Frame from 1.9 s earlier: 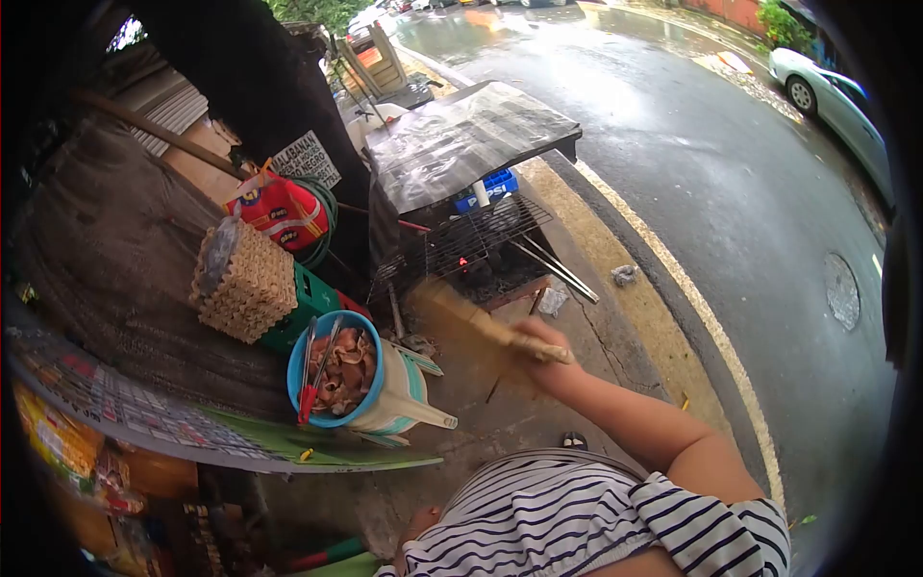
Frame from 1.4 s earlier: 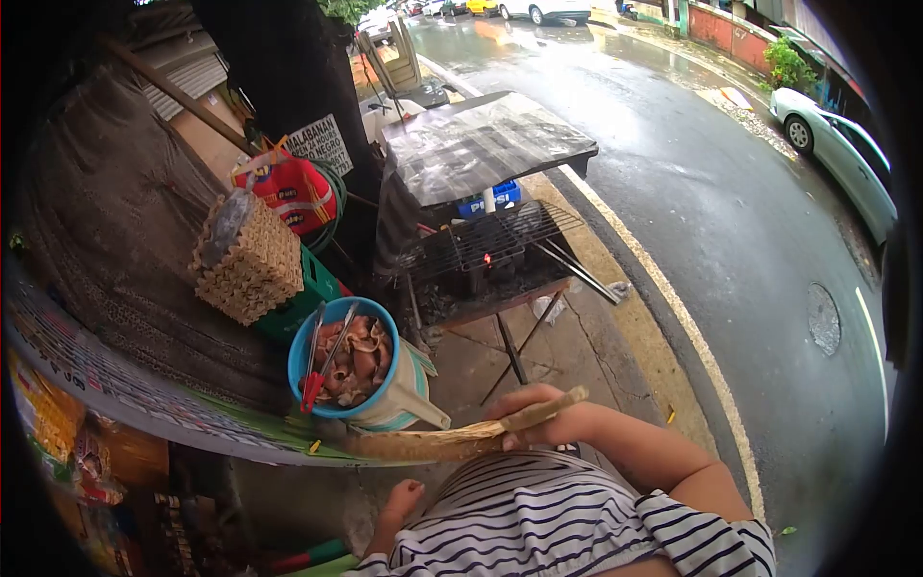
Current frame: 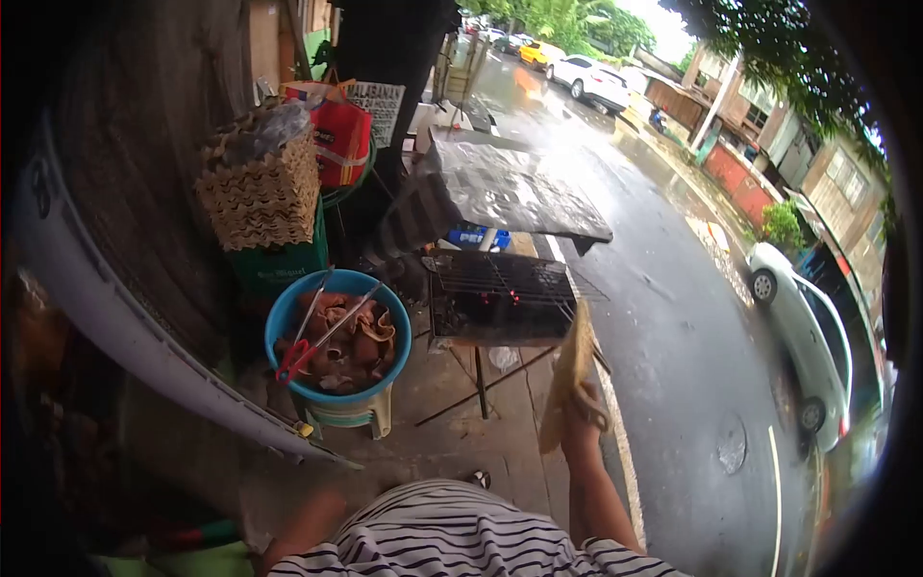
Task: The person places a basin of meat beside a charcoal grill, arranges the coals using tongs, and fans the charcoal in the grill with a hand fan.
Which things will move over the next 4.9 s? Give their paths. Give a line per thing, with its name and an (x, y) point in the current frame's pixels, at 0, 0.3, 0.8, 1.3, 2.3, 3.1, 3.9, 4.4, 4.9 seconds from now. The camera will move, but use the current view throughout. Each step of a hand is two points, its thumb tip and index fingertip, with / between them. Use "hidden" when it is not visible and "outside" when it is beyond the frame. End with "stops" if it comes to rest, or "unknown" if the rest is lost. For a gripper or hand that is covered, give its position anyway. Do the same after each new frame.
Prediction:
woven straw hand fan: (571, 372) (553, 378) (537, 369) (466, 441) (545, 366) (460, 438) (535, 372) (534, 369) (472, 400)
right hand: (550, 414)/(548, 400) (558, 411)/(559, 398) (563, 407)/(563, 393) (545, 420)/(545, 404) (572, 398)/(570, 386) (543, 415)/(541, 407) (555, 404)/(555, 398) (574, 390)/(574, 379) (512, 448)/(519, 418)

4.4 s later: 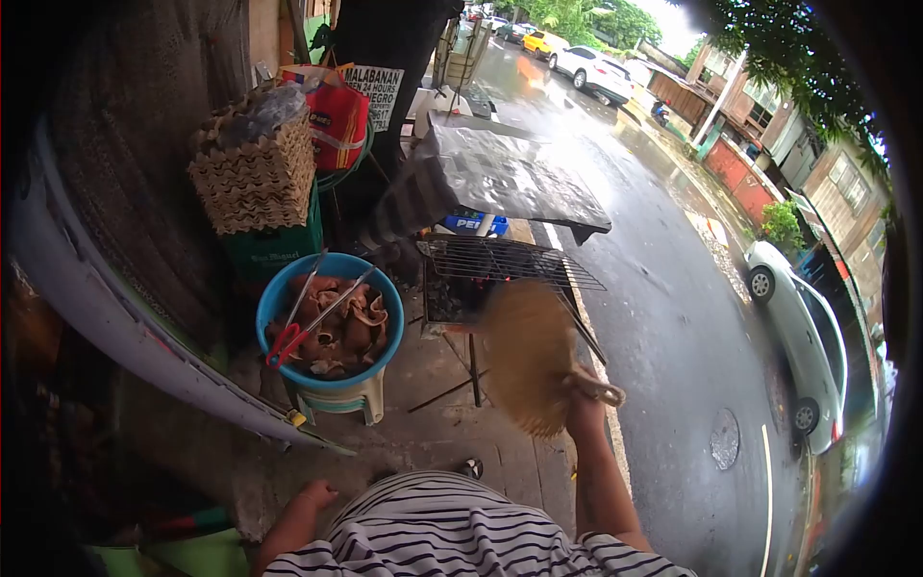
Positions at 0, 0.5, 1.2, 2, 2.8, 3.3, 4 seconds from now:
woven straw hand fan: (528, 358) (462, 387) (457, 408) (503, 362) (552, 363) (524, 361) (515, 339)
left hand: (338, 494)/(332, 493) (339, 492)/(332, 489) (337, 493)/(330, 492) (337, 491)/(329, 489) (424, 454)/(415, 436) (500, 391)/(499, 385) (534, 392)/(531, 389)
right hand: (568, 380)/(568, 369) (503, 438)/(511, 408) (537, 401)/(538, 383) (539, 395)/(540, 376) (542, 382)/(550, 370) (621, 416)/(582, 409) (644, 376)/(613, 380)

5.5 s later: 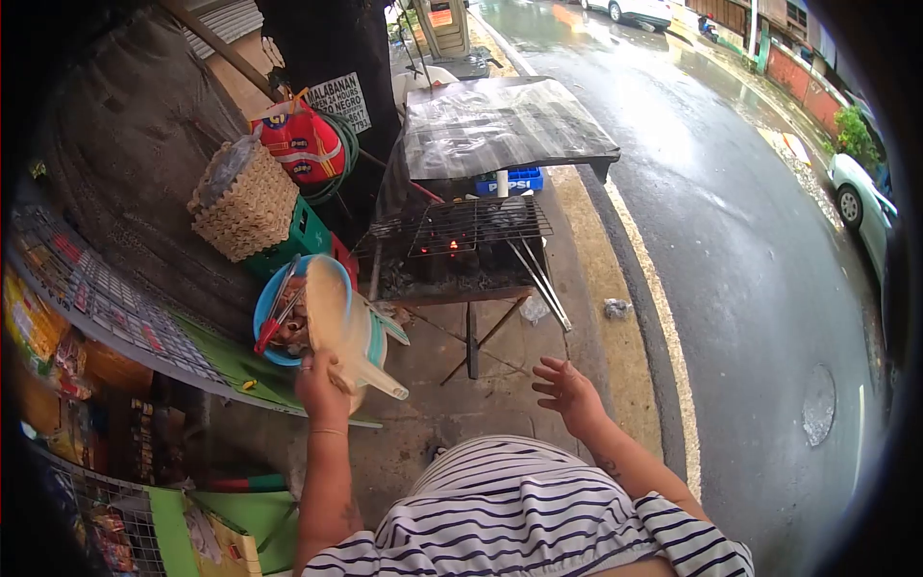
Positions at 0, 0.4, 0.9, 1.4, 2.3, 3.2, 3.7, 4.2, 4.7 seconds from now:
woven straw hand fan: (332, 320) (337, 324) (332, 332) (460, 340) (440, 337) (406, 331) (387, 345) (370, 351) (286, 395)
left hand: (349, 371)/(346, 362) (367, 376)/(364, 370) (338, 372)/(331, 364) (391, 390)/(390, 384) (370, 374)/(366, 366) (360, 374)/(356, 365) (423, 443)/(425, 390) (323, 522)/(324, 520) (306, 487)/(308, 483)
right hand: (569, 364)/(545, 362) (573, 362)/(550, 361) (562, 364)/(543, 366) (557, 367)/(542, 371) (551, 370)/(539, 373) (540, 384)/(538, 379) (418, 418)/(424, 368) (411, 379)/(408, 357) (327, 418)/(316, 407)

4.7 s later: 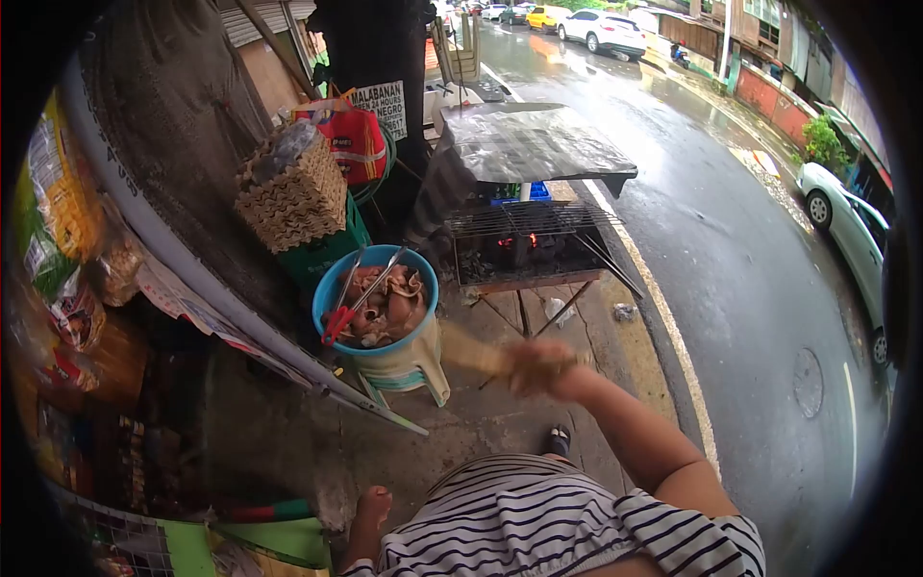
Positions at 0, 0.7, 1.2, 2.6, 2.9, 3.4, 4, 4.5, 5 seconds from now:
woven straw hand fan: (464, 351) (495, 339) (501, 299) (544, 274) (527, 307) (528, 280) (563, 250) (561, 270) (516, 324)
left hand: (391, 496)/(390, 492) (402, 505)/(394, 505) (413, 487)/(409, 487) (425, 487)/(419, 489) (424, 491)/(418, 494) (424, 477)/(418, 476) stops
right hand: (523, 363)/(512, 352) (556, 324)/(551, 313) (559, 325)/(554, 309) (581, 303)/(582, 289) (584, 319)/(582, 299) (584, 325)/(580, 312) (584, 311)/(584, 294) (599, 300)/(597, 285) (577, 341)/(568, 318)

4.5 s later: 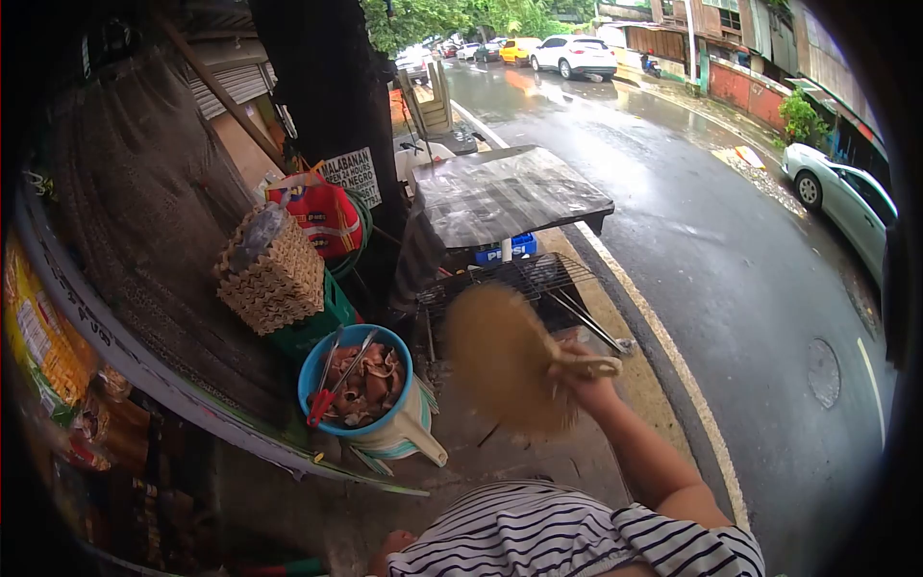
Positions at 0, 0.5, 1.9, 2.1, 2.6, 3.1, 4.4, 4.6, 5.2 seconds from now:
woven straw hand fan: (508, 358) (460, 420) (519, 352) (429, 476) (566, 322) (464, 443) (471, 391) (454, 430) (494, 362)
left hand: (416, 536)/(410, 539) (416, 540)/(412, 542) (406, 553)/(403, 558) (411, 553)/(407, 556) (411, 542)/(408, 544) stops
right hand: (549, 385)/(549, 367) (524, 432)/(515, 408) (536, 381)/(535, 369) (506, 419)/(503, 412) (553, 375)/(551, 359) (527, 410)/(521, 396) (532, 399)/(528, 381) (522, 405)/(516, 391) (528, 400)/(525, 395)

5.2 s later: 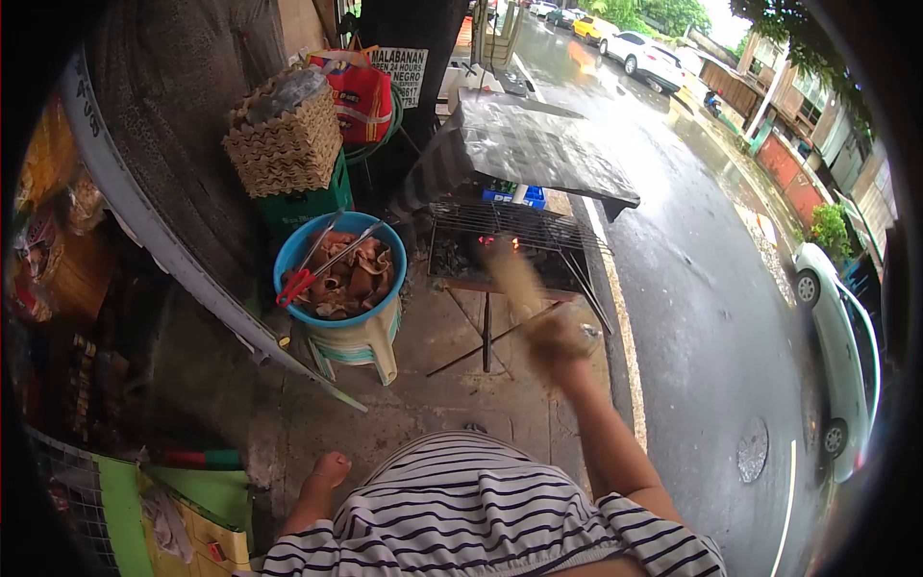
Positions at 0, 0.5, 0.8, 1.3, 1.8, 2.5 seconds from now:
woven straw hand fan: (521, 291) (470, 347) (439, 380) (589, 322) (474, 325) (559, 293)
left hand: (351, 464)/(346, 466) (348, 467)/(341, 468) (347, 472)/(341, 473) (354, 458)/(348, 453) (430, 324)/(419, 300) (491, 321)/(492, 313)
right hand: (542, 343)/(540, 336) (535, 355)/(532, 343) (512, 373)/(514, 355) (577, 322)/(580, 318) (483, 407)/(468, 339) (623, 276)/(594, 278)

